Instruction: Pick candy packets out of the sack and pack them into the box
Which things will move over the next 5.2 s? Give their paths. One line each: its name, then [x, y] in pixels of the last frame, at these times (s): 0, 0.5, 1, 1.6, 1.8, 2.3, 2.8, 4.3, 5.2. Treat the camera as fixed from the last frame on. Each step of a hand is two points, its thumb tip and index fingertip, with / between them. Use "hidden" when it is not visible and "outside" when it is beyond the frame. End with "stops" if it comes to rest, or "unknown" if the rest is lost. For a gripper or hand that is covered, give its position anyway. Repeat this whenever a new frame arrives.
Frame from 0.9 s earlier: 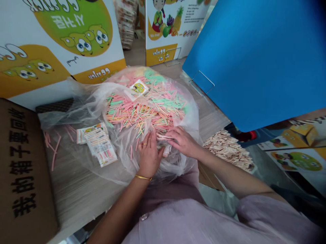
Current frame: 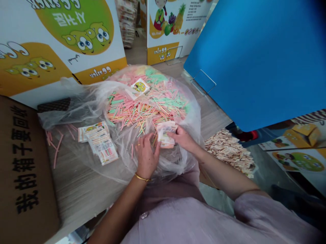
stack of white candy packets: [166, 134] [170, 122] [173, 127] [173, 128] [173, 129] [174, 128] [180, 124] [168, 112] [158, 132]
left hand: [159, 143]/[153, 134] [156, 143]/[156, 137] [157, 142]/[155, 139] [157, 142]/[157, 141] [158, 141]/[157, 141] [145, 122]/[148, 116] [170, 139]/[169, 140] [163, 155]/[164, 154] [157, 147]/[152, 135]
right hand: [167, 133]/[166, 126] [170, 121]/[169, 114] [174, 126]/[173, 120] [173, 127]/[173, 121] [173, 127]/[173, 121] [174, 126]/[174, 121] [180, 122]/[181, 118] [168, 111]/[168, 106] [165, 119]/[163, 121]

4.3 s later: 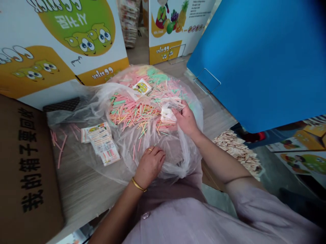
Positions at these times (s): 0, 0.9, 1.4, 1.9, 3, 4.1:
stack of white candy packets: [170, 113] [160, 134] [152, 141] stops
small white candy packet: hidden hidden [133, 142] [127, 141] [123, 139] [124, 135]
left hand: [165, 157]/[166, 156] [158, 149]/[153, 136] [135, 144]/[137, 141] [128, 142]/[128, 141] [121, 142]/[123, 144] [122, 140]/[124, 140]
right hand: [170, 111]/[170, 106] [166, 120]/[164, 122] [144, 121]/[139, 121] [136, 120]/[125, 115] [123, 117]/[119, 117] [126, 135]/[128, 135]

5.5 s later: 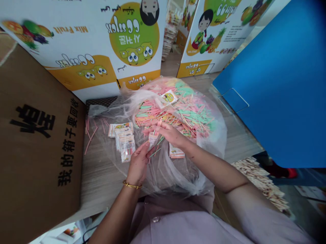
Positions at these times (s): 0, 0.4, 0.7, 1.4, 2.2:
small white candy packet: [153, 139] [154, 142] [154, 143] [154, 147] [125, 153]
left hand: [149, 143]/[151, 141] [152, 143]/[154, 141] [152, 145]/[154, 141] [156, 148]/[156, 144] [113, 168]/[114, 162]
right hand: [152, 125]/[145, 129] [149, 124]/[141, 131] [149, 128]/[139, 128] [149, 140]/[148, 141] [120, 145]/[120, 145]

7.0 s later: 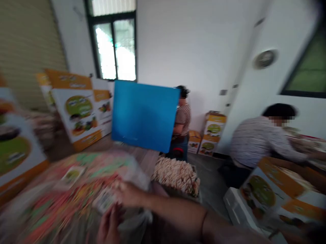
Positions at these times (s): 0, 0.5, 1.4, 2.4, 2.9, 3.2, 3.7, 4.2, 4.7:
small white candy packet: [105, 200] outside stops
left hand: [122, 195]/[123, 192] [99, 243]/[105, 235] outside outside [75, 219]/[75, 223] [95, 219]/[98, 218] [102, 221]/[104, 218] [100, 218]/[100, 217] [110, 216]/[102, 215]
right hand: [110, 191]/[109, 195] [69, 229]/[66, 232] [83, 202]/[86, 203] [54, 237]/[60, 227] [66, 213]/[69, 216] [77, 209]/[80, 209] [83, 192]/[81, 194] [85, 196]/[85, 194] [105, 200]/[103, 197]

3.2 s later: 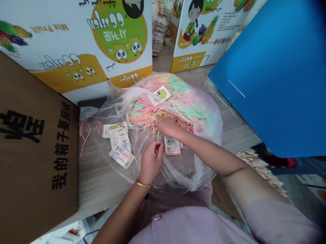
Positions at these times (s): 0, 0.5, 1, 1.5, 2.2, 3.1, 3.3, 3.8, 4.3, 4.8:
small white candy packet: hidden hidden hidden hidden [166, 145] [147, 141] stops
left hand: [161, 144]/[162, 144] [163, 148]/[165, 146] [163, 144]/[164, 143] [170, 150]/[165, 144] [164, 144]/[166, 147] [143, 142]/[144, 141] [142, 142]/[145, 141] [143, 143]/[145, 142] [146, 140]/[145, 144] [145, 143]/[145, 145]
right hand: [153, 122]/[155, 121] [161, 112]/[159, 112] [161, 116]/[162, 114] [172, 134]/[172, 128] [168, 131]/[166, 133] [155, 108]/[153, 115] [154, 112]/[152, 115] [148, 117]/[150, 120] [151, 127]/[150, 127] [152, 133]/[151, 129]

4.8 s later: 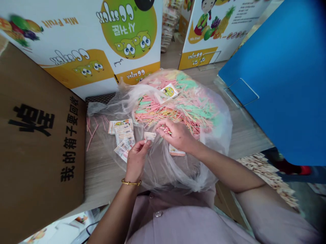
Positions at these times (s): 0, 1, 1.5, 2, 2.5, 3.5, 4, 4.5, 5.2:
small white candy packet: [150, 138] [155, 140] [155, 143] [149, 148] [123, 156] [128, 149] stops
small white candy packet: hidden hidden hidden hidden hidden hidden hidden [156, 147] [149, 142]
left hand: [150, 142]/[150, 143] [152, 142]/[153, 144] [151, 142]/[153, 141] [148, 155]/[148, 148] [121, 171]/[120, 167] [141, 168]/[138, 158] [154, 154]/[156, 147] [156, 147]/[157, 146] [146, 142]/[149, 142]
right hand: [157, 131]/[156, 127] [154, 117]/[153, 132] [150, 130]/[143, 134] [147, 144]/[147, 144] [114, 155]/[116, 154] [175, 132]/[178, 125] [191, 127]/[186, 124] [161, 121]/[160, 123] [149, 116]/[147, 115]

